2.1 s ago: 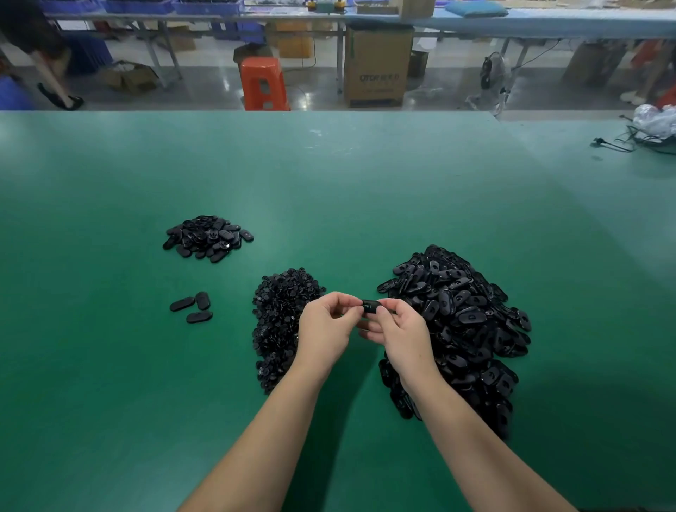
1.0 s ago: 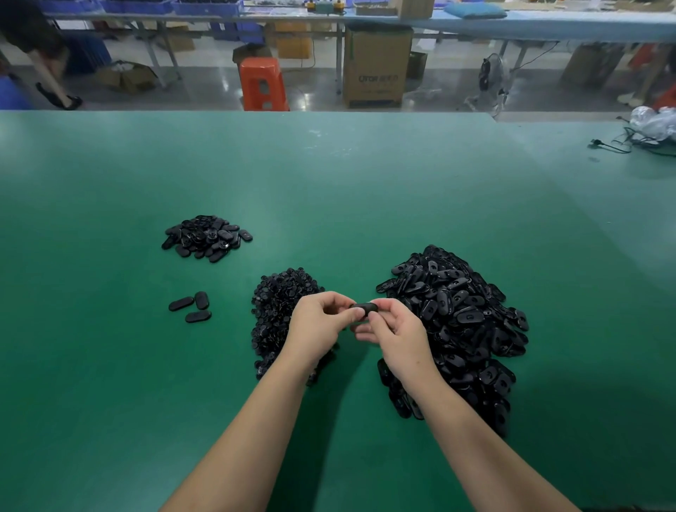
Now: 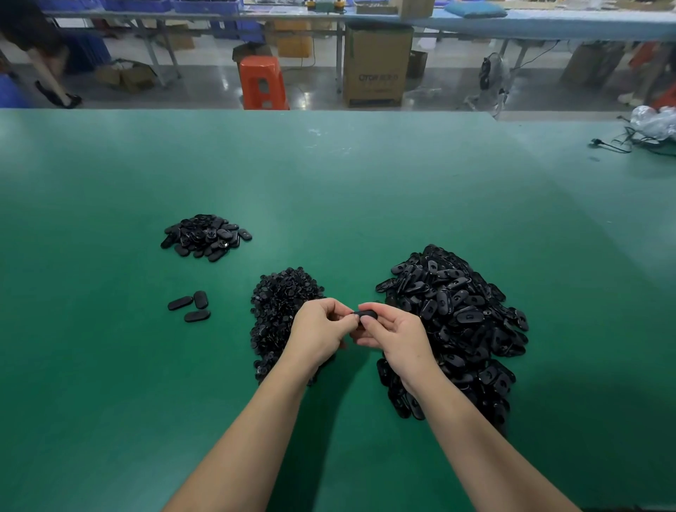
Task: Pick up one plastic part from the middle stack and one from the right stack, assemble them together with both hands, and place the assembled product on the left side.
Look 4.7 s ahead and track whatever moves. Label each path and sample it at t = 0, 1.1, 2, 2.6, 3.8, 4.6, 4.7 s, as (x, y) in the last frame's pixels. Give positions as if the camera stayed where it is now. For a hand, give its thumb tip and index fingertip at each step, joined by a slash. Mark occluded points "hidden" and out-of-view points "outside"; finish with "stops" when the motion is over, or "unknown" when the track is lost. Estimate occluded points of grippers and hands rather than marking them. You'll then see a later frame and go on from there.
black oval plastic shell: (365, 315) (306, 301) (209, 306) stops
black oval plastic shell: hidden hidden hidden (379, 308) (371, 307) (365, 296) (368, 295)
left hand: (355, 317)/(353, 322) (301, 306)/(301, 305) (217, 324)/(215, 308) (308, 310)/(305, 300) (346, 318)/(343, 314) (357, 309)/(356, 302) (360, 308)/(360, 299)
right hand: (362, 320)/(358, 309) (364, 314)/(362, 301) (383, 318)/(399, 310) (385, 311)/(384, 308) (378, 303)/(376, 301) (374, 296)/(374, 296) (373, 298)/(375, 287)

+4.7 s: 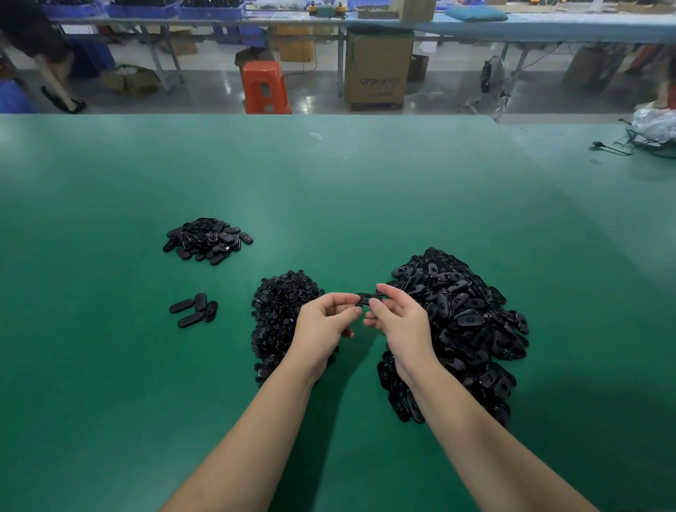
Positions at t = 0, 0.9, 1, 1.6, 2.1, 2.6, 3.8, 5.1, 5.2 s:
black oval plastic shell: (368, 299) (364, 311) (365, 309) (360, 306) (369, 308) (366, 309) (367, 307) (211, 312) (211, 312)
black oval plastic shell: hidden hidden hidden hidden hidden hidden hidden (429, 291) (416, 289)
left hand: (359, 311)/(359, 303) (354, 308)/(355, 301) (354, 308)/(354, 306) (354, 309)/(355, 309) (357, 308)/(361, 307) (355, 310)/(358, 307) (352, 311)/(357, 314) (280, 308)/(281, 304) (294, 315)/(291, 315)
right hand: (372, 301)/(375, 290) (372, 306)/(363, 305) (374, 305)/(368, 302) (367, 310)/(359, 308) (365, 312)/(362, 308) (363, 314)/(360, 310) (363, 311)/(360, 303) (435, 297)/(432, 291) (421, 295)/(419, 287)

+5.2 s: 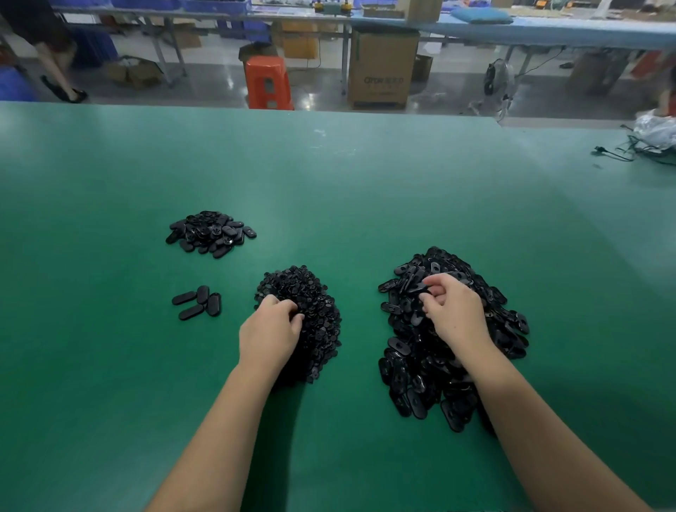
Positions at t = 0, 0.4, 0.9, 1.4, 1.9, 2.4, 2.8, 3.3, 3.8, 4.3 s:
black oval plastic shell: (419, 287) (385, 304) (378, 304) (374, 305) (367, 313) (367, 313) (365, 313) (360, 307) (359, 310) (363, 313)
small black plastic insert: hidden hidden hidden (308, 296) (333, 292) (349, 305) (356, 309) hidden hidden hidden
left hand: (297, 309)/(294, 309) (293, 314)/(293, 315) (289, 312)/(290, 313) (300, 298)/(311, 298) (330, 298)/(331, 285) (344, 309)/(347, 308) (352, 316)/(356, 315) (353, 309)/(355, 308) (350, 315)/(354, 304) (354, 318)/(354, 319)
right hand: (424, 293)/(423, 285) (390, 305)/(387, 301) (386, 305)/(382, 297) (382, 310)/(374, 301) (374, 317)/(367, 310) (379, 319)/(369, 309) (370, 321)/(364, 308) (362, 316)/(358, 308) (360, 317)/(359, 309) (366, 318)/(360, 312)

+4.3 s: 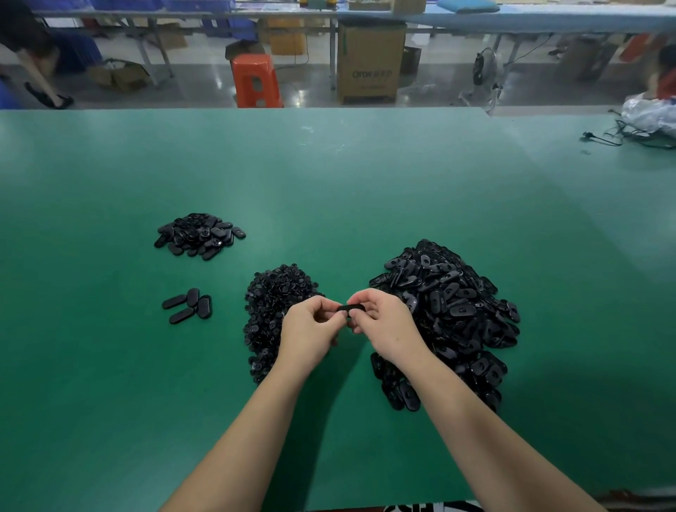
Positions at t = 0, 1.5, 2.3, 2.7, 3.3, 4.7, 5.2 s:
black oval plastic shell: (351, 308) (340, 305) (203, 303) (198, 307) (190, 312) stops
black oval plastic shell: hidden hidden hidden hidden (405, 306) (367, 295) (359, 298)
assembled black oval piece: (182, 315) (182, 315) (168, 319) (161, 321) (167, 318) stops
small black plastic insert: hidden hidden hidden hidden hidden (303, 302) (327, 300)
left hand: (343, 314)/(343, 315) (337, 309)/(335, 313) (209, 330)/(212, 299) (211, 325)/(204, 301) (289, 309)/(288, 296) (294, 306)/(301, 296) (326, 303)/(324, 292)
right hand: (355, 313)/(349, 308) (355, 305)/(345, 296) (406, 311)/(409, 297) (414, 311)/(410, 292) (400, 305)/(403, 303) (372, 301)/(366, 288) (362, 305)/(357, 295)

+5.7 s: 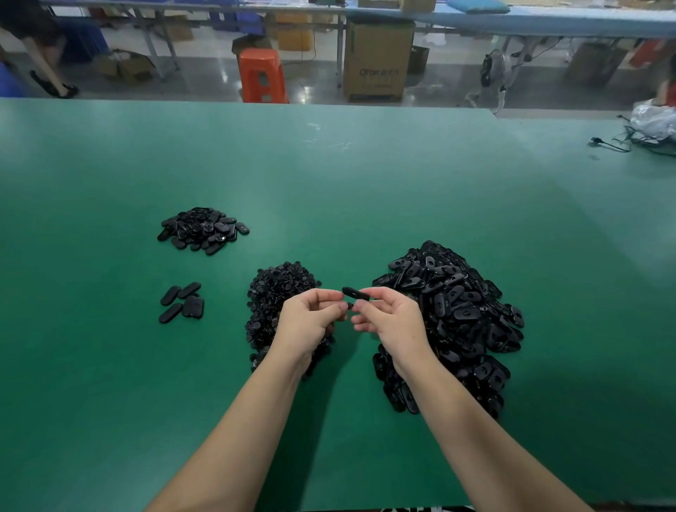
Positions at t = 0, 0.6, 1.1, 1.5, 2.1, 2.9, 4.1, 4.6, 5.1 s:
black oval plastic shell: (356, 293) (359, 296) (356, 302) (354, 299) (352, 301) (359, 304) (356, 308) (358, 306) (243, 297)
left hand: (346, 308)/(342, 300) (349, 306)/(351, 312) (344, 295)/(344, 306) (345, 298)/(345, 309) (347, 307)/(344, 315) (349, 304)/(352, 309) (350, 310)/(347, 318) (347, 308)/(352, 312) (243, 299)/(244, 301)
right hand: (356, 305)/(357, 296) (360, 305)/(360, 301) (360, 306)/(357, 300) (357, 307)/(354, 299) (357, 307)/(353, 300) (358, 305)/(354, 309) (354, 313)/(348, 309) (358, 311)/(351, 305) (371, 316)/(368, 306)

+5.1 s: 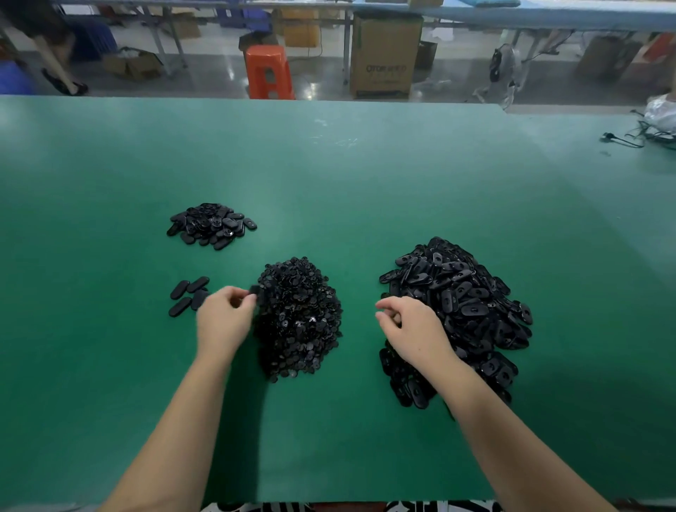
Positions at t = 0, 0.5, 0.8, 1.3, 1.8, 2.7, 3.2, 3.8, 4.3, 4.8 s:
black oval plastic shell: (251, 291) (215, 302) stops
black oval plastic shell: hidden hidden hidden hidden (376, 305) (366, 307) (367, 313) (366, 310) (365, 306) (359, 301)
small black plastic insert: hidden hidden hidden hidden hidden hidden hidden (323, 295) (324, 296) (346, 301)
left hand: (251, 294)/(252, 295) (219, 305)/(225, 300) (217, 300)/(220, 293) (286, 296)/(289, 291) (319, 315)/(311, 319) (302, 289)/(301, 297) (306, 305)/(307, 305) (317, 302)/(325, 291) (313, 299)/(320, 298) (343, 306)/(344, 300)
right hand: (378, 311)/(375, 302) (382, 337)/(387, 319) (390, 328)/(395, 317) (393, 314)/(393, 304) (377, 304)/(374, 301) (371, 302)/(370, 302) (371, 308)/(377, 297) (365, 311)/(369, 297) (363, 303)/(359, 308) (364, 301)/(365, 297)

